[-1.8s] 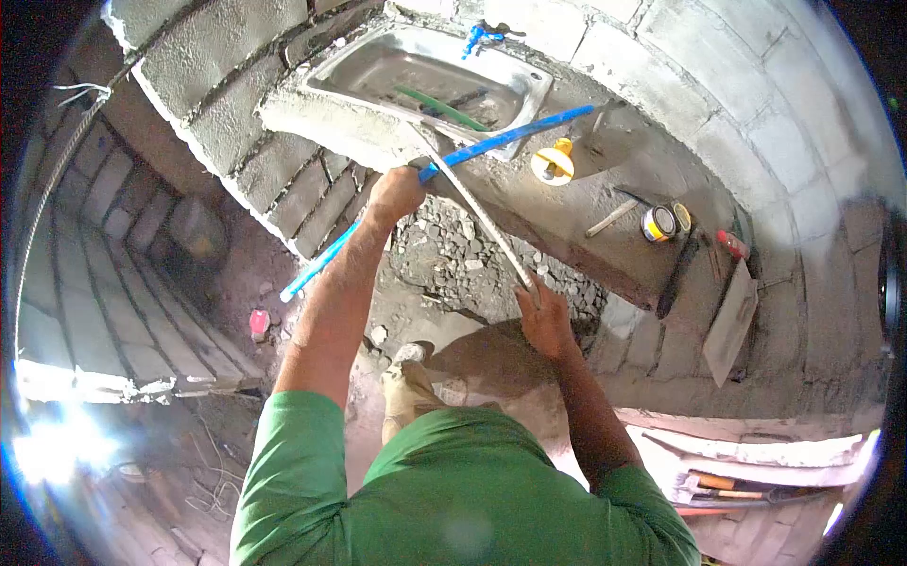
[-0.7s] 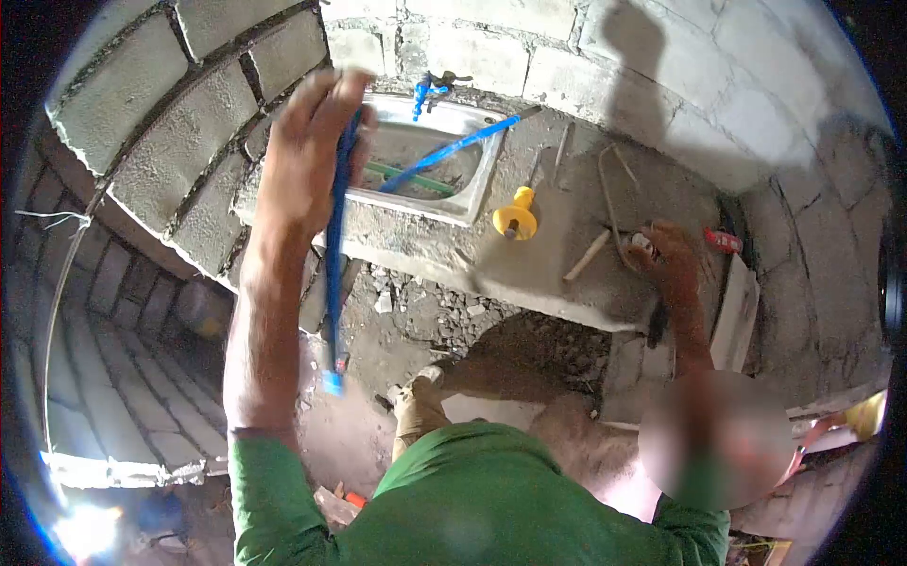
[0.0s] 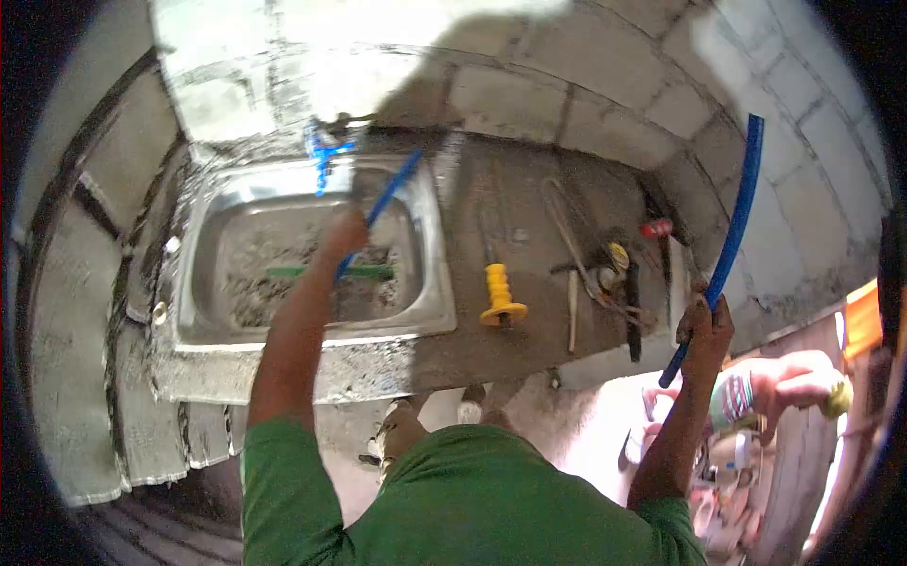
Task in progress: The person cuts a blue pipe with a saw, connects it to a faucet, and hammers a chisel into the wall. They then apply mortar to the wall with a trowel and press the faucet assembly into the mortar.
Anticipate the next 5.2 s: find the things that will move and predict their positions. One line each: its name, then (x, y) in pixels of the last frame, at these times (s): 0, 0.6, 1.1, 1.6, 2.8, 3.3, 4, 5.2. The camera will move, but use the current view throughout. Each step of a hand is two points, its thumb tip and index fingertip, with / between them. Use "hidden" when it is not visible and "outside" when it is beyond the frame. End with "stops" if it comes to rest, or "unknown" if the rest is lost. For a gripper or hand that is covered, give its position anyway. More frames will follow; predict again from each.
long blue pipe: (734, 241) (700, 236) (684, 241) (643, 223) (575, 181) (576, 177) (450, 116) (434, 142)
short blue pipe: (383, 202) (579, 180) (562, 178) stops
blue faucet with elbow pipe: (326, 153) (326, 153) (324, 144) (269, 50) (442, 86) (427, 148) outside hidden
left hand: (367, 230)/(358, 224) (560, 214)/(563, 174) (340, 153)/(321, 137) (278, 81)/(268, 72) (499, 151)/(499, 130) (503, 207)/(470, 175) outside unknown
right hand: (696, 298)/(693, 286) (686, 280)/(666, 274) (670, 305)/(651, 306) (628, 267)/(619, 275) (558, 158)/(538, 157) (592, 153)/(573, 161) (475, 153)/(468, 108) (464, 170)/(446, 141)

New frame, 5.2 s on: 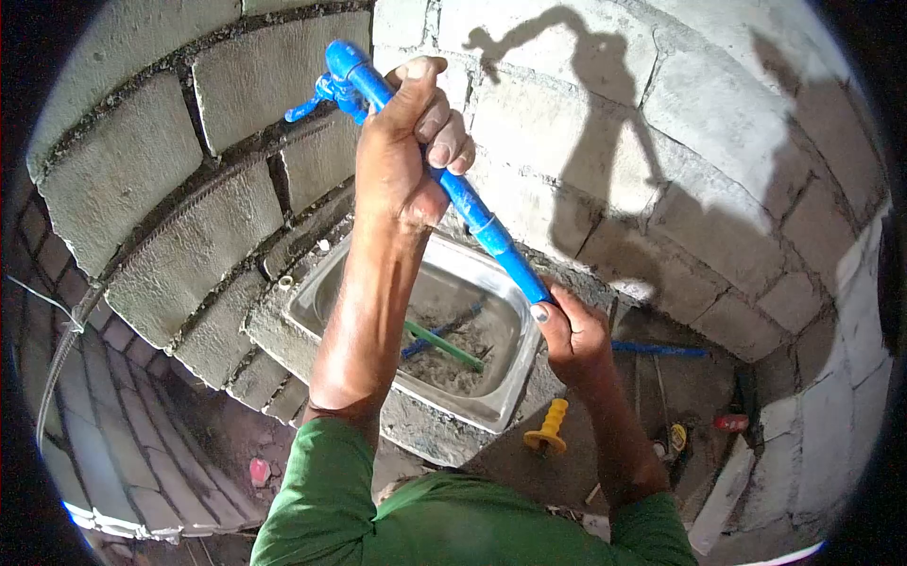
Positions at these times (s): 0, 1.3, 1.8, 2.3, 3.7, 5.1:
long blue pipe: (527, 280) (457, 152) (484, 157) (481, 185) stops
blue faucet with elbow pipe: (347, 71) (450, 70) (484, 88) (479, 76) (466, 64) (476, 83)
left hand: (419, 67)/(442, 72) (398, 27)/(379, 33) (462, 34)/(441, 48) (476, 91)/(463, 93) (457, 77)/(447, 86) (470, 77)/(457, 83)
right hand: (538, 307)/(538, 282) (474, 177)/(488, 156) (607, 269)/(609, 254) (600, 316)/(601, 305) (640, 358)/(642, 350) (685, 469)/(695, 459)

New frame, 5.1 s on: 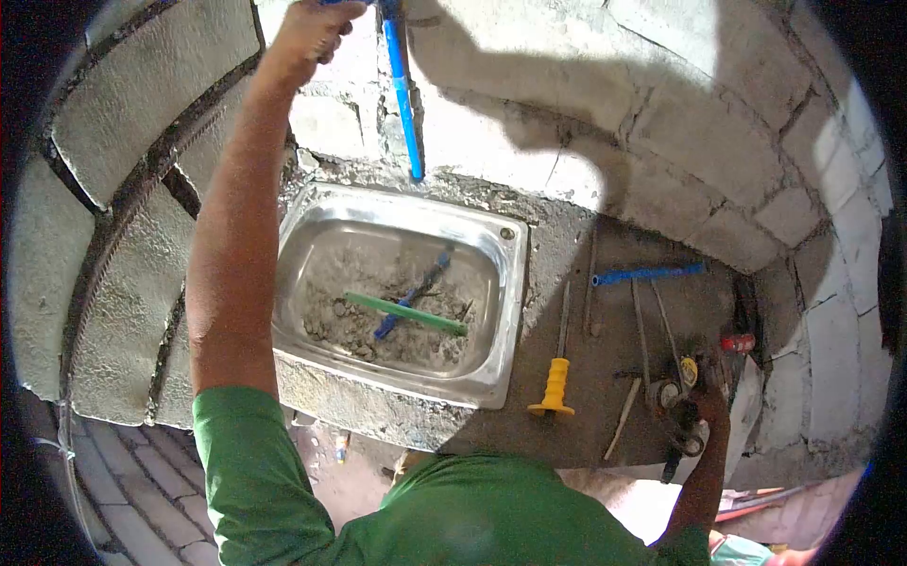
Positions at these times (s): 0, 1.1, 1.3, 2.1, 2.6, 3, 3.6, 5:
long blue pipe: (408, 130) (406, 131) (410, 129) (377, 94) stops
blue faucet with elbow pipe: (380, 6) (363, 4) (363, 8) (334, 19) stops
black claw hammer: (677, 446) (677, 446) (677, 446) (677, 446) hidden hidden hidden (683, 470)
left hand: outside/(351, 11) (373, 10)/(362, 19) (356, 20)/(344, 32) (292, 157)/(288, 130) (434, 410)/(422, 370) (363, 365)/(355, 336) (361, 453)/(359, 444) (482, 450)/(505, 421)
right hand: (698, 397)/(707, 385) (691, 395)/(696, 382) (689, 400)/(698, 380) (721, 502)/(717, 497) (560, 526)/(556, 523) (416, 531)/(418, 532) (414, 525)/(418, 526) (667, 468)/(679, 463)

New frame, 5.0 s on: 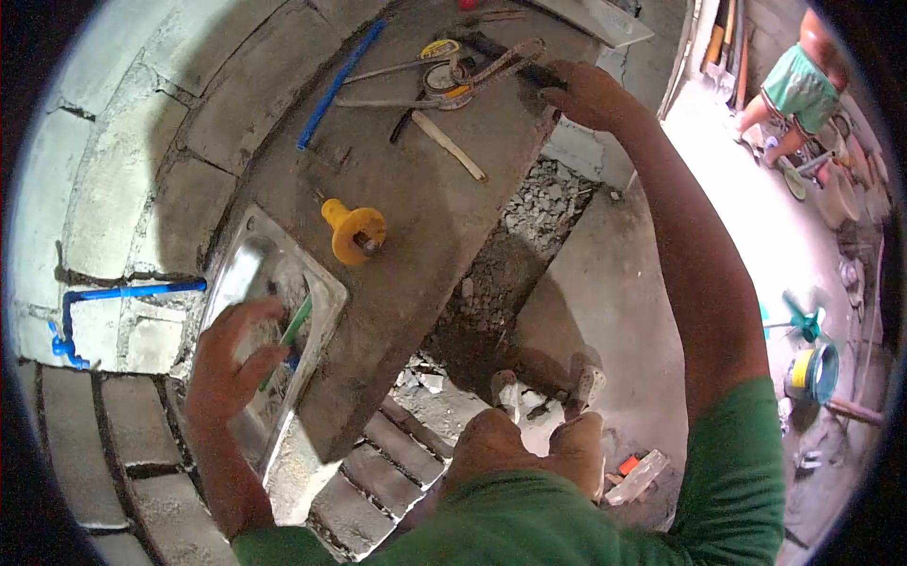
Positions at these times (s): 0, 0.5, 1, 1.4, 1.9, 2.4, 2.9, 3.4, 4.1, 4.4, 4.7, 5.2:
black claw hammer: (507, 59) (465, 10) (633, 83) (682, 306) (649, 365) (590, 362) (520, 344) (440, 328) (342, 294) (331, 286) (318, 282) (307, 280)
green chisel: (292, 328) (292, 328) (290, 333) (232, 316) (509, 376) (373, 312) (295, 305) (311, 297) (310, 292) (315, 284) stops
left hand: (283, 349)/(273, 308) (227, 319)/(222, 294) (283, 352)/(268, 332) (232, 359)/(224, 349) (493, 405)/(476, 402) (363, 328)/(364, 336) (289, 329)/(279, 330) (303, 317)/(299, 325) (299, 307)/(298, 309) (308, 295)/(306, 302) (305, 292)/(303, 300) unknown
right hand: (545, 93)/(555, 77) (548, 31)/(548, 14) (680, 128)/(687, 108) (668, 325)/(668, 339) (636, 385)/(634, 397) (587, 382)/(585, 384) (524, 355)/(523, 357) (445, 338)/(445, 334) (359, 302)/(359, 310) (350, 294)/(347, 294) (339, 293)/(338, 293) (326, 290)/(326, 295)

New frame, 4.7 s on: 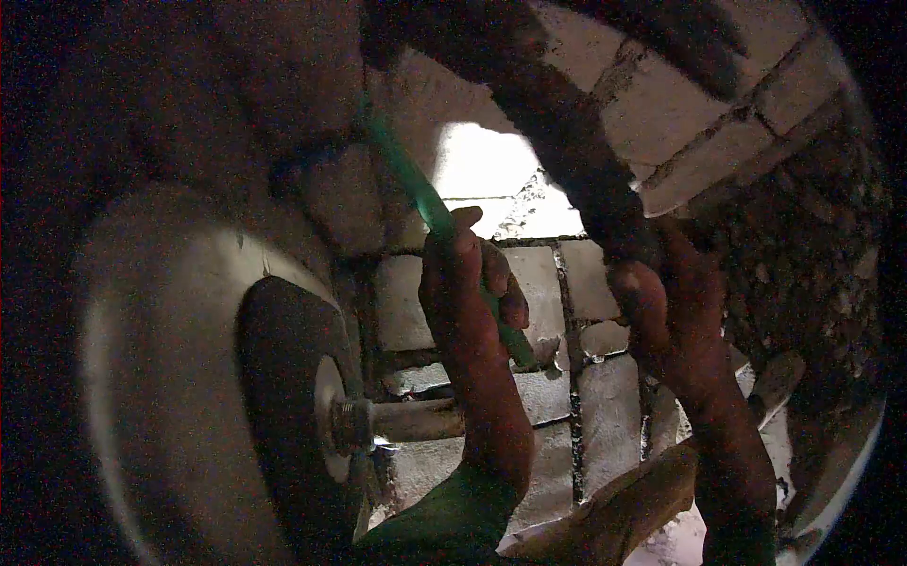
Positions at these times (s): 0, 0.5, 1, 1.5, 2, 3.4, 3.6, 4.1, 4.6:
black claw hammer: (567, 141) (530, 126) (613, 103) (523, 111) (509, 149) (601, 141) (724, 205) (728, 361) (508, 296)
green chisel: (441, 222) (442, 224) (443, 227) (424, 224) (437, 210) (520, 264) (486, 290) (574, 347) (650, 441)
right hand: (601, 275)/(613, 237) (557, 226)/(572, 216) (628, 239)/(637, 224) (539, 225)/(565, 191) (550, 192)/(590, 178) (645, 258)/(655, 237) (746, 327)/(739, 316) (739, 413)/(758, 384) (567, 305)/(589, 269)

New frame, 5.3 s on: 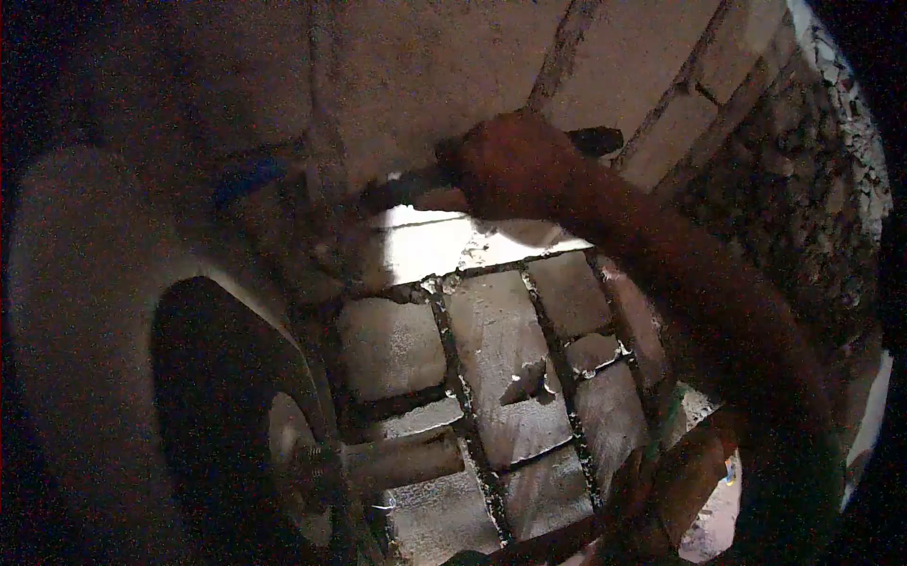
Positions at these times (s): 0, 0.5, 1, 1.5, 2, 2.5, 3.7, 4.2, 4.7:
black claw hammer: (418, 184) (424, 227) (423, 245) (426, 263) (432, 297) (400, 280) (675, 257) hidden hidden
green chisel: (660, 436) (656, 433) (661, 430) (659, 425) (659, 423) (660, 422) (670, 448) (758, 422) hidden
left hand: (655, 460)/(644, 449) (642, 449)/(635, 442) (660, 458)/(656, 453) (656, 448)/(654, 442) (655, 445)/(653, 440) (653, 450)/(648, 444) (672, 470)/(662, 465) (753, 452)/(742, 436) unknown
right hand: (431, 233)/(464, 199) (455, 250)/(489, 228) (449, 265)/(488, 245) (457, 281)/(494, 266) (473, 309)/(494, 280) (438, 297)/(477, 265) (679, 296)/(687, 276) unknown

